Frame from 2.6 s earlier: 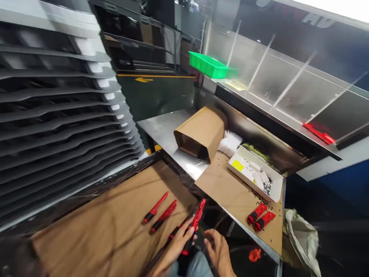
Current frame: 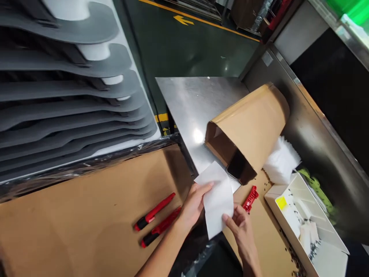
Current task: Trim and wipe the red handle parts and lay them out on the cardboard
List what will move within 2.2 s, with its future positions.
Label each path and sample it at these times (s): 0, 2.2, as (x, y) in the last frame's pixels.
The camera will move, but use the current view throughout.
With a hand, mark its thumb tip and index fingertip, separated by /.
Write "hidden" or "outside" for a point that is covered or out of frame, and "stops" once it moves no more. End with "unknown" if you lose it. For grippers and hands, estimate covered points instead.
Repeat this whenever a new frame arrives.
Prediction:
white foam sleeve: (216, 199) (289, 199)
left hand: (215, 182)/(215, 182) (292, 203)/(283, 205)

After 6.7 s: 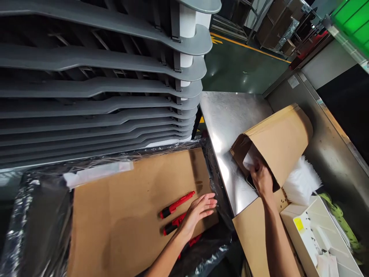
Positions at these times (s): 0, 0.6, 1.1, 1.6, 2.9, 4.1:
red and black handle part: (177, 205) (177, 205) (176, 207) (249, 239) outside outside
white foam sleeve: (250, 160) (197, 274) (187, 274) hidden (263, 251) outside
left hand: (208, 193)/(215, 195) outside outside unknown
right hand: (251, 171)/(249, 164) (193, 226)/(192, 225) (159, 217)/(163, 214) outside/(267, 249) outside outside

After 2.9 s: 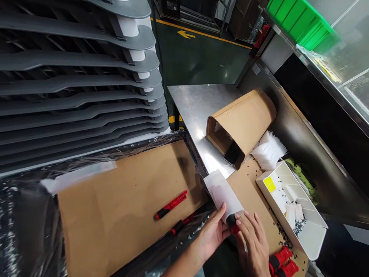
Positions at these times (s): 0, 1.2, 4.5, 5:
red and black handle part: (232, 220) (209, 223) hidden hidden
red and black handle part: (171, 205) (171, 205) hidden (254, 215)
white foam sleeve: (223, 196) (215, 214) (86, 181) (86, 181)
white foam sleeve: hidden hidden (149, 262) (210, 177)
left hand: (227, 202)/(229, 209) (203, 203)/(221, 214) (157, 256)/(159, 255) (221, 181)/(220, 182)
right hand: (240, 236)/(238, 222) (222, 217)/(219, 224) (167, 208)/(160, 201) (269, 242)/(263, 242)

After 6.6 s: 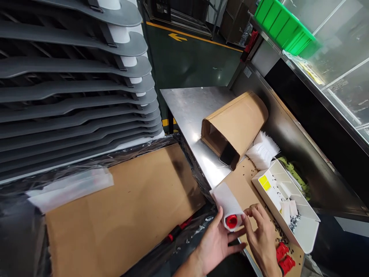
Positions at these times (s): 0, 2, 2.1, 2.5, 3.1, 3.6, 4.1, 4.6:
red and black handle part: (179, 229) (179, 229) (179, 229) (179, 229) (189, 224) (187, 226) (185, 229) (182, 231)
white foam sleeve: (227, 203) (72, 202) stops
white foam sleeve: hidden hidden hidden (183, 181) (132, 236) (149, 244) (154, 240) (143, 246)
left hand: (225, 207)/(238, 215) (163, 214)/(162, 210) (171, 212)/(174, 210) (178, 196)/(180, 199) (123, 231)/(130, 222) (143, 231)/(153, 229) (149, 232)/(156, 232) (138, 248)/(141, 236)

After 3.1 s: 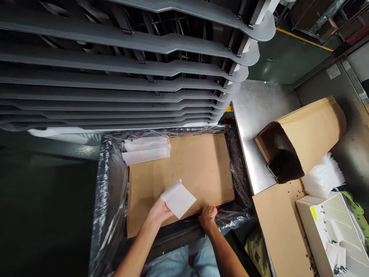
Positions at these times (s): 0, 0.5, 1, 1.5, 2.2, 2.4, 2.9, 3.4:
red and black handle part: (216, 209) (215, 210) (213, 212) (212, 213) (260, 234) (279, 234) (309, 246) (291, 265)
white foam sleeve: (178, 199) (186, 210) (190, 209) (184, 211) (211, 206) (235, 233) (254, 194) (284, 212)
left hand: (174, 193)/(178, 187) (184, 198)/(190, 199) (187, 200)/(192, 203) (181, 211)/(183, 202) (207, 214)/(210, 200) (232, 231)/(235, 217) (254, 215)/(262, 206) (287, 215)/(293, 215)
right hand: (198, 216)/(203, 212) (202, 215)/(208, 210) (203, 215)/(210, 211) (204, 225)/(213, 214) (297, 272)/(265, 255) outside/(297, 272) outside outside

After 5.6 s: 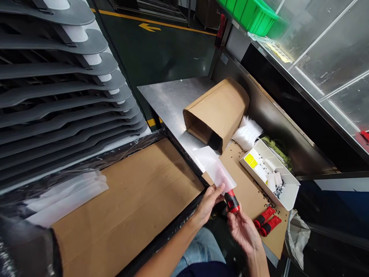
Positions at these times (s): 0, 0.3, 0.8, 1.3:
red and black handle part: (229, 196) (226, 197) (222, 201) (212, 197)
white foam sleeve: (214, 169) (215, 176) (204, 179) (200, 189)
left hand: (226, 184)/(228, 188) (222, 199)/(223, 195) (204, 175)/(210, 175) (202, 188)/(207, 189)
right hand: (237, 208)/(231, 208) (235, 209)/(228, 215) (228, 212)/(229, 202) (212, 202)/(218, 191)

